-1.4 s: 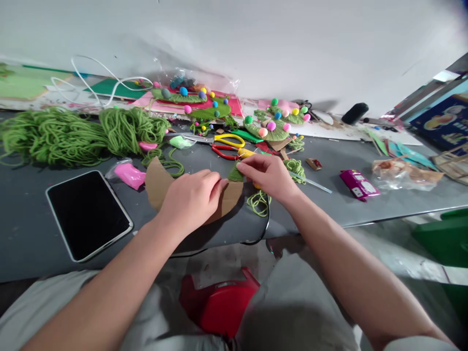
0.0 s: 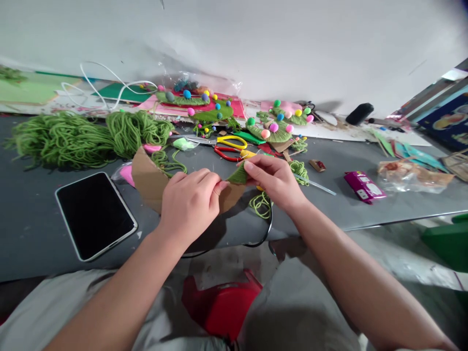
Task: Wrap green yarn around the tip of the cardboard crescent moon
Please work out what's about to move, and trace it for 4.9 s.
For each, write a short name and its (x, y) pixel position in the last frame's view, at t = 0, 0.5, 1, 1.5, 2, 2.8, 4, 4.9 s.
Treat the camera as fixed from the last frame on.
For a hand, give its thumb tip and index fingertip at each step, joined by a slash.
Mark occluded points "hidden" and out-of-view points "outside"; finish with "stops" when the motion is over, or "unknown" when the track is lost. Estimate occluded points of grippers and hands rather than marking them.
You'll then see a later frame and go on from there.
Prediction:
cardboard crescent moon: (154, 187) (155, 189) (155, 188) (153, 186) (161, 186) (166, 190) (161, 191) (162, 192)
yellow hot glue gun: (249, 155) (249, 155) (249, 155) (249, 155) (249, 155) (257, 163) (267, 156) (261, 158)
left hand: (219, 182)/(215, 192) (222, 184)/(215, 198) (219, 185)/(214, 197) (217, 184)/(213, 196) (222, 185)/(222, 183) (230, 194)/(233, 183) (225, 180)/(217, 174) (225, 181)/(218, 175)
right hand: (245, 164)/(241, 170) (247, 163)/(245, 165) (241, 169)/(241, 171) (243, 169)/(243, 171) (236, 173)/(239, 172) (249, 170)/(272, 177) (263, 174)/(271, 176) (262, 177)/(270, 178)

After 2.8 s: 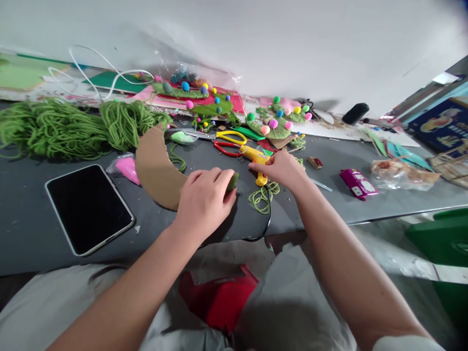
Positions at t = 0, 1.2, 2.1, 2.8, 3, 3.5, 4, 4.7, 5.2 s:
cardboard crescent moon: (165, 183) (159, 185) (160, 185) (160, 184) (160, 184) (161, 184) (160, 185) (160, 184) (153, 179)
yellow hot glue gun: (257, 158) (267, 151) (261, 153) (262, 153) (263, 152) (262, 152) (263, 152) (267, 150) (286, 132)
left hand: (230, 188)/(233, 178) (224, 175)/(217, 168) (225, 175)/(218, 169) (224, 175)/(218, 169) (225, 175)/(218, 169) (226, 176)/(218, 169) (225, 175)/(218, 169) stops
right hand: (248, 165)/(271, 173) (263, 169)/(271, 171) (262, 172)/(270, 173) (264, 171)/(273, 171) (263, 171)/(273, 171) (264, 172)/(274, 171) (265, 172)/(274, 171) (256, 165)/(273, 169) (275, 139)/(280, 156)

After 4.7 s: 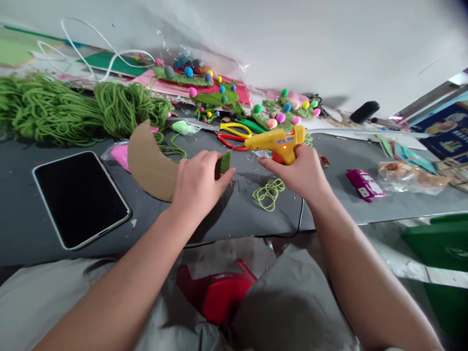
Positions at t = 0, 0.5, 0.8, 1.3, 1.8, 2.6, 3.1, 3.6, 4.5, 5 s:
cardboard crescent moon: (159, 175) (150, 169) (143, 160) (153, 160) (165, 177) (164, 179) (167, 176) (167, 168) (166, 170) (183, 177)
yellow hot glue gun: (279, 142) (298, 127) (313, 116) (260, 144) (265, 140) (266, 151) stops
green yarn strand: (268, 194) (268, 194) (268, 194) (268, 194) (268, 194) (268, 194) (268, 194) (268, 194) (268, 194) (277, 188)
left hand: (230, 169)/(223, 162) (228, 167)/(225, 162) (232, 169)/(231, 162) (237, 175)/(234, 166) (240, 187)/(236, 185) (238, 181)/(233, 177) (239, 180)/(235, 161) (238, 190)/(228, 169) (235, 190)/(219, 173) (245, 200)/(229, 166)
right hand: (263, 160)/(281, 165) (286, 132)/(290, 151) (308, 120)/(292, 145) (253, 151)/(259, 156) (265, 144)/(264, 160) (259, 160)/(260, 166) (236, 168)/(242, 181) (242, 159)/(248, 175) (271, 178)/(271, 178) (289, 179)/(291, 183)

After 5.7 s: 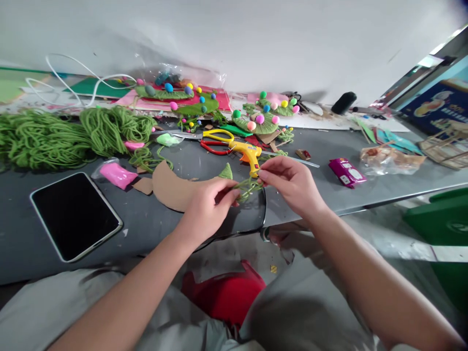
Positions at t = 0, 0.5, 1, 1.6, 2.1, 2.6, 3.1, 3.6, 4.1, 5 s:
green yarn strand: (249, 188) (257, 185) (262, 181) (276, 180) (276, 186) (293, 162) (298, 174) (292, 175) (283, 179) (292, 183)
left hand: (240, 191)/(241, 190) (240, 184)/(236, 188) (232, 178)/(228, 185) (221, 202)/(212, 214) (213, 192)/(203, 205) (167, 145)/(175, 154) (238, 188)/(245, 171) (250, 196)/(258, 185) (236, 180)/(241, 184) (247, 202)/(247, 213)
right hand: (258, 175)/(262, 172) (308, 150)/(307, 154) (343, 140)/(353, 136) (390, 135)/(409, 125) (354, 138)/(360, 129) (343, 151)/(351, 146) (249, 212)/(244, 177) (246, 217)/(236, 185) (270, 207)/(272, 213) (234, 194)/(232, 199)

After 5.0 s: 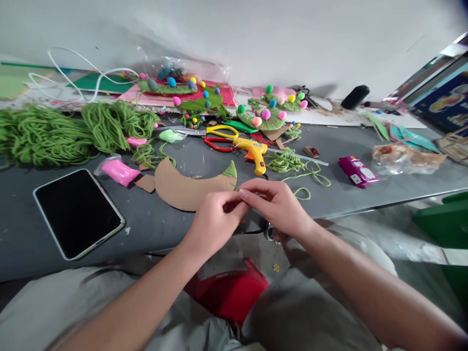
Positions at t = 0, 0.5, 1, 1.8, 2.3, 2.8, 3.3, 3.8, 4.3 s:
cardboard crescent moon: (189, 193) (168, 186) (164, 189) (158, 189) (213, 204) (192, 187) (179, 186) (156, 188) (215, 211)
green yarn strand: (301, 182) (305, 183) (298, 184) (303, 183) (311, 176) (320, 175) (317, 176) (308, 177) (312, 178)
left hand: (252, 202)/(252, 213) (227, 187)/(218, 178) (226, 182)/(222, 179) (222, 171)/(218, 180) (226, 173)/(222, 182) (246, 217)/(237, 224) (236, 200)/(224, 211) (225, 184)/(224, 191) (227, 180)/(225, 186)
right hand: (238, 194)/(237, 198) (244, 172)/(248, 179) (235, 183)/(233, 186) (239, 182)/(241, 186) (249, 184)/(245, 186) (244, 196)/(245, 197) (244, 193)/(248, 197) (246, 202)/(239, 206) (251, 197)/(246, 201)

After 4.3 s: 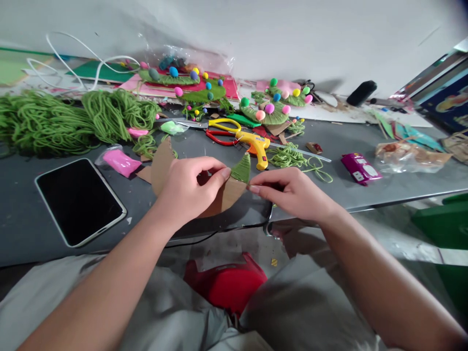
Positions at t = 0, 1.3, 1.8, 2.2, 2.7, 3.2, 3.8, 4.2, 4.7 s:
cardboard crescent moon: (217, 202) (198, 183) (187, 186) (215, 225) (217, 203) (218, 202) (225, 216) (232, 238) (231, 242)
green yarn strand: (316, 172) (322, 173) (317, 174) (315, 173) (316, 175) (282, 203) (311, 174) (282, 203) (257, 216)
left hand: (230, 172)/(228, 178) (250, 214)/(239, 201) (239, 202)/(231, 193) (233, 199)/(231, 195) (222, 175)/(216, 172) (222, 172)/(217, 170) (240, 189)/(232, 183) (246, 211)/(238, 206) (244, 215)/(236, 211)
right hand: (253, 190)/(248, 194) (250, 196)/(252, 204) (248, 201)/(244, 209) (245, 199)/(239, 205) (250, 194)/(252, 200) (254, 182)/(251, 188) (247, 199)/(249, 200) (254, 214)/(263, 212) (259, 214)/(253, 213)

